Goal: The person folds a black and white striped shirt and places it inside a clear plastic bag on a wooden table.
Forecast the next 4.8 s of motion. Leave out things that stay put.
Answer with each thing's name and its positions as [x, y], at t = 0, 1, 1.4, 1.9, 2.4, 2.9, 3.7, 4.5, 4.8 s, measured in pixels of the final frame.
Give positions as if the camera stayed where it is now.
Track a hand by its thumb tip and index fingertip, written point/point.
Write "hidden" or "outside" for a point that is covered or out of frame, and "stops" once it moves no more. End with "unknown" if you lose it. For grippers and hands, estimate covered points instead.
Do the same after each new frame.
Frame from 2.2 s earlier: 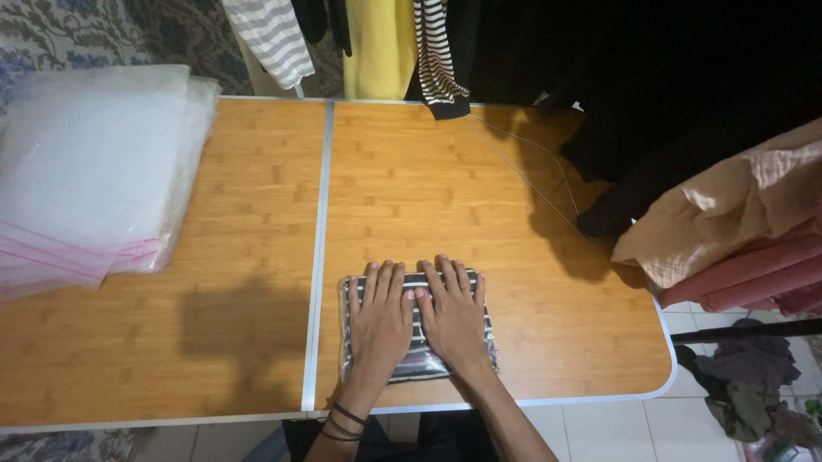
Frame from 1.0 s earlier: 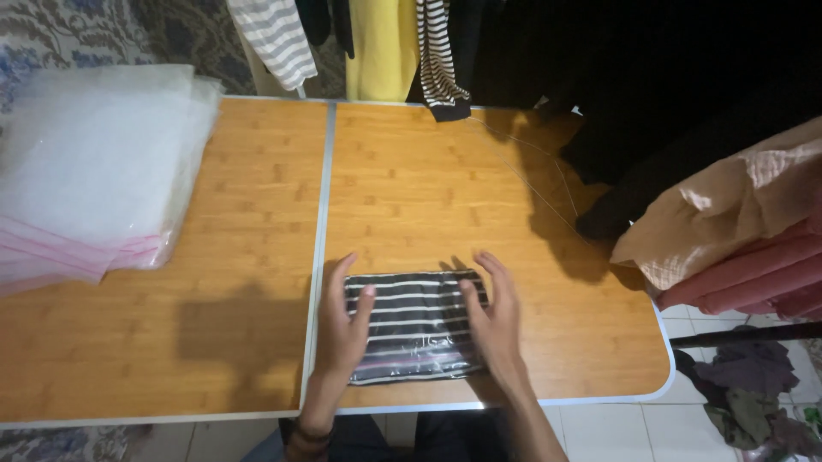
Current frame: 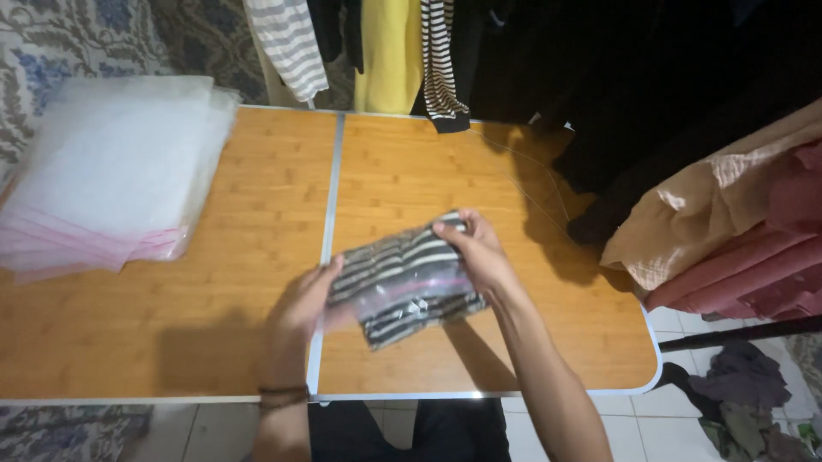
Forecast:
striped shirt in clear plastic bag: [405, 278] [382, 270] [384, 255] [391, 255] [387, 249] [391, 251] [386, 252] [394, 269] [365, 291]
left hand: [341, 259]/[357, 273] [370, 300]/[348, 269] [382, 292]/[359, 258] [406, 362]/[396, 320] [405, 365]/[386, 327] [409, 368]/[384, 328] [407, 369]/[376, 329] [383, 335]/[373, 295] [361, 358]/[352, 333]
right hand: [437, 228]/[447, 223] [411, 298]/[428, 265] [413, 289]/[428, 256] [408, 360]/[408, 326] [416, 356]/[421, 330] [436, 347]/[441, 326] [469, 346]/[474, 325] [461, 335]/[478, 306] [418, 335]/[444, 302]

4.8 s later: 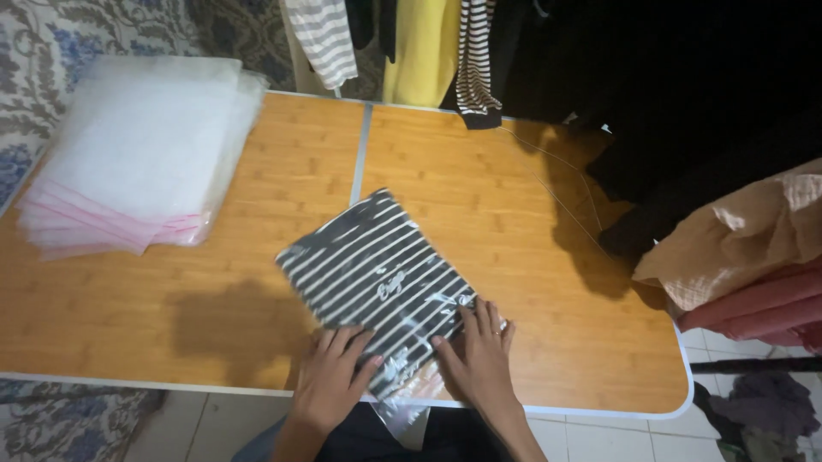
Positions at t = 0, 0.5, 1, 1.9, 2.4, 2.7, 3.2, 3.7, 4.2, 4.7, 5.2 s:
striped shirt in clear plastic bag: [387, 291] [257, 333] [170, 355] [83, 291] [81, 297] [68, 301] stops
stack of clear plastic bags: [148, 150] [148, 150] [148, 150] [148, 150] [148, 150] [148, 150] [154, 147] [175, 148] [205, 158] [208, 146] [218, 157]
left hand: [378, 359]/[370, 333] [268, 366]/[246, 326] [171, 384]/[142, 351] [85, 313]/[52, 288] [81, 326]/[46, 300] [187, 261]/[157, 227] [198, 228]/[197, 224] [256, 207]/[255, 201] [314, 178]/[312, 177] [296, 216]/[302, 177] [162, 177]/[115, 177]
right hand: [436, 340]/[465, 309] [332, 345]/[349, 303] [335, 325]/[341, 295] [374, 314]/[380, 291] [376, 313]/[381, 291] [376, 314]/[381, 292] [376, 315]/[382, 293] [377, 316]/[382, 294] [377, 314]/[381, 295] [378, 314]/[381, 294] [332, 199]/[355, 176]

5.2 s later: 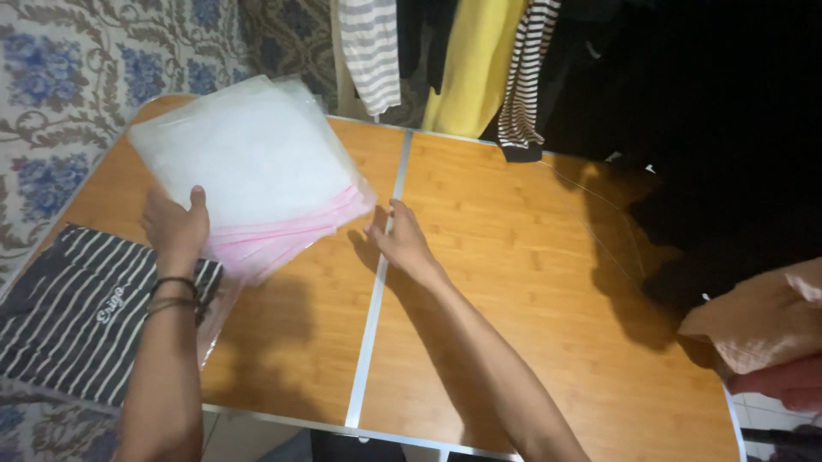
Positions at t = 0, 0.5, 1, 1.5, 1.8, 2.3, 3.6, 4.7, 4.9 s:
stack of clear plastic bags: [254, 173] [261, 174] [257, 169] [249, 169] [203, 173] [179, 179] [192, 167] [199, 163] [199, 163]
left hand: [201, 192]/[154, 190] [245, 214]/[196, 219] [249, 209]/[203, 215] [233, 204]/[228, 203] [201, 211]/[183, 215] [168, 222]/[112, 242] [206, 192]/[147, 215] [151, 343]/[70, 364] [154, 341]/[73, 364]
right hand: [368, 224]/[392, 202] [342, 200]/[355, 188] [354, 198]/[357, 176] [346, 200]/[354, 185] [379, 223]/[395, 196] [480, 294]/[491, 268] [546, 373]/[550, 353] [542, 368]/[546, 350] [541, 368]/[545, 349]

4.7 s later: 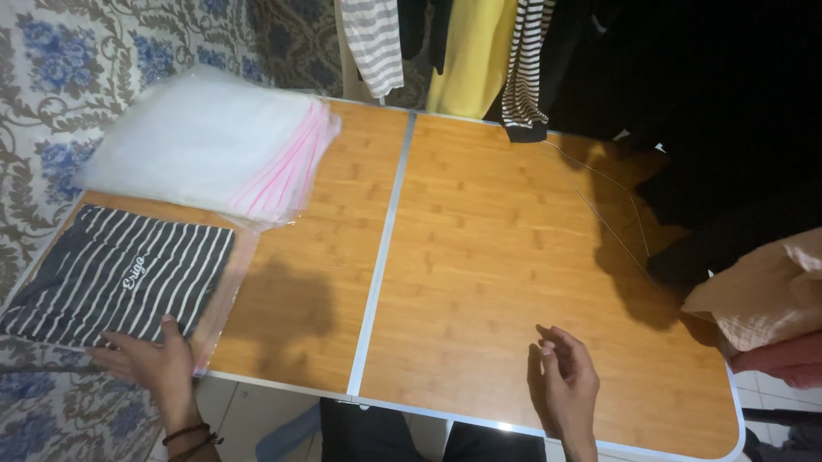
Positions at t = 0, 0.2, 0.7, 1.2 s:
left hand: [170, 319]/[97, 337] [174, 317]/[99, 337] [173, 319]/[104, 333] [226, 309]/[181, 299]

